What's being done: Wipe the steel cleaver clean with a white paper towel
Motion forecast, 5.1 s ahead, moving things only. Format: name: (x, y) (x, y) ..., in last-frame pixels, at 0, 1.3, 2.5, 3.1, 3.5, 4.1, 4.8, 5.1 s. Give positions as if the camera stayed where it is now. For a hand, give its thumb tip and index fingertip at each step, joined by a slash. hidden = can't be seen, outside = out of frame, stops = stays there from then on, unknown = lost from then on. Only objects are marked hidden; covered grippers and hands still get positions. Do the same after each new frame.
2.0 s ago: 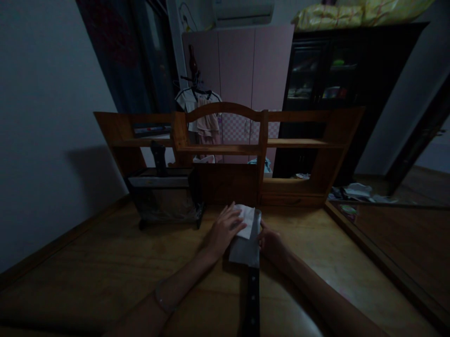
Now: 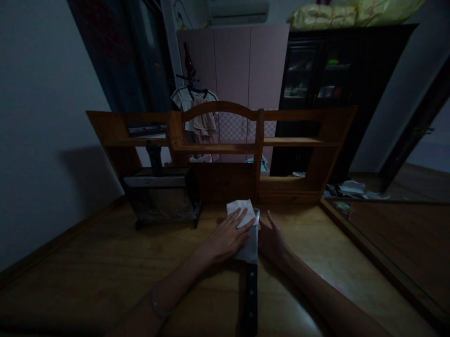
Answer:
steel cleaver with black handle: hidden (255, 252) (252, 230) (252, 226) (252, 220) (250, 230) (250, 224) (250, 225)
white paper towel: (241, 213) (247, 226) (240, 244) (242, 245) (246, 240) (238, 254) (243, 251) (242, 250)
left hand: (250, 237)/(257, 221) (254, 252)/(262, 239) (263, 269)/(259, 244) (267, 272)/(262, 247) (276, 270)/(267, 242) (257, 288)/(255, 259) (262, 280)/(260, 252) (266, 272)/(259, 253)

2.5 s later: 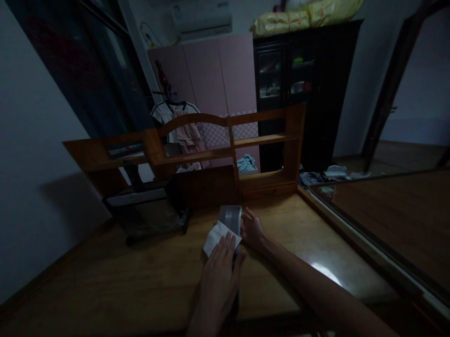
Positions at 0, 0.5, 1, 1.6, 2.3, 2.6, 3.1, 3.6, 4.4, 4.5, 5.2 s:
steel cleaver with black handle: (233, 226) (233, 221) (231, 216) (231, 226) (230, 220) (230, 221) (231, 222) (231, 222) (233, 228) (233, 227) (232, 240)
white paper towel: (220, 239) (222, 240) (225, 234) (218, 247) (222, 244) (222, 244) (219, 243) (218, 244) (216, 244) (216, 245) (210, 251)
left hand: (241, 256)/(238, 236) (245, 259)/(240, 238) (250, 254)/(243, 233) (234, 273)/(233, 250) (238, 265)/(236, 243) (242, 258)/(238, 244) (239, 255)/(236, 248) (238, 253)/(229, 234) (233, 253)/(225, 234) (233, 255)/(225, 235) (224, 264)/(223, 242)

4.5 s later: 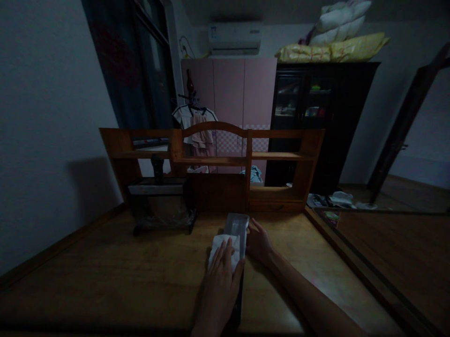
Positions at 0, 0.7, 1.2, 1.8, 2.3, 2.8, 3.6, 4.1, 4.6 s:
steel cleaver with black handle: (241, 235) (239, 248) (239, 235) (238, 248) (239, 247) (237, 249) (240, 226) (240, 261) (239, 223)
white paper towel: (224, 249) (218, 255) (222, 250) (223, 257) (225, 257) (211, 253) (239, 244) (237, 239) (230, 239)
left hand: (240, 262)/(234, 241) (230, 271)/(231, 248) (235, 269)/(238, 247) (224, 254)/(222, 243) (227, 252)/(226, 250) (209, 252)/(209, 248) (250, 252)/(251, 235) (239, 245)/(244, 227) (245, 254)/(239, 238)

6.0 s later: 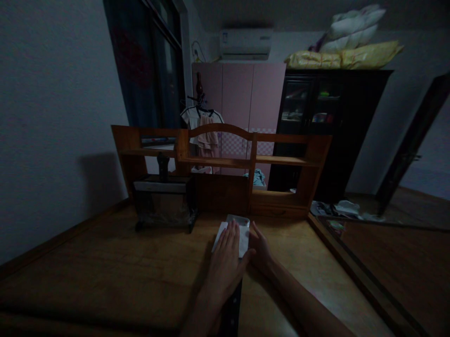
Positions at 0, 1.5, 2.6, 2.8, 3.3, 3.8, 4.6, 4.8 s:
steel cleaver with black handle: (242, 224) (240, 223) (240, 224) (240, 225) (241, 222) (241, 254) (236, 283) (235, 292)
white paper towel: (233, 239) (228, 239) (240, 242) (240, 243) (233, 236) (235, 232) (230, 229) (234, 229)
left hand: (250, 252)/(240, 225) (256, 251)/(252, 230) (245, 252)/(243, 231) (243, 250)/(243, 230) (250, 249)/(248, 226) (241, 240)/(236, 220) (251, 251)/(250, 230) (255, 254)/(255, 233)

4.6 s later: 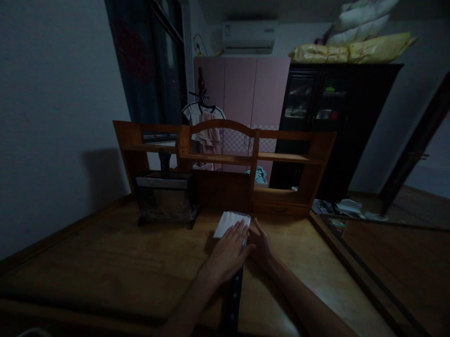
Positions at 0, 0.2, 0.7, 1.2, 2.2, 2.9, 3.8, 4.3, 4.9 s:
steel cleaver with black handle: (236, 279) (236, 287) (241, 251) (242, 220) (242, 223) (241, 225) (238, 285) (240, 284) (243, 224)
white paper towel: (231, 226) (235, 226) (231, 227) (231, 231) (230, 237) (228, 242) (234, 225) (232, 229) (230, 238)
left hand: (252, 248)/(251, 227) (256, 251)/(256, 230) (242, 244)/(240, 223) (252, 256)/(251, 234) (243, 259)/(247, 238) (240, 271)/(247, 248) (252, 242)/(253, 228) (248, 246)/(250, 230) (253, 261)/(253, 240)
right hand: (253, 221)/(239, 222) (254, 221)/(240, 225) (254, 221)/(239, 222) (254, 220)/(238, 223) (252, 223)/(240, 225) (243, 231)/(236, 232) (254, 221)/(241, 222) (255, 221)/(241, 225) (257, 221)/(243, 226)

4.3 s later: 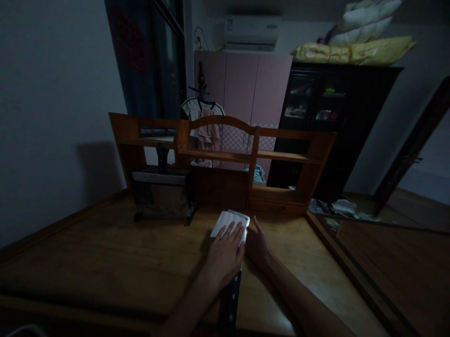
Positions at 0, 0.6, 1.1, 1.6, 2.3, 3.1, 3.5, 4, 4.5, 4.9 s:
steel cleaver with black handle: (236, 280) (240, 221) (239, 221) (241, 238) (235, 288) (235, 284) (235, 282) (240, 220) (242, 236) (240, 262)
white paper towel: (229, 226) (227, 235) (227, 235) (227, 230) (232, 223) (227, 225) (231, 223) (226, 231) (229, 230) (233, 224)
left hand: (245, 243)/(247, 228) (250, 257)/(251, 237) (249, 258)/(250, 239) (240, 247)/(240, 230) (253, 240)/(252, 226) (238, 238)/(237, 222) (248, 241)/(250, 226) (245, 251)/(247, 233) (240, 247)/(243, 229) (245, 237)/(245, 221)

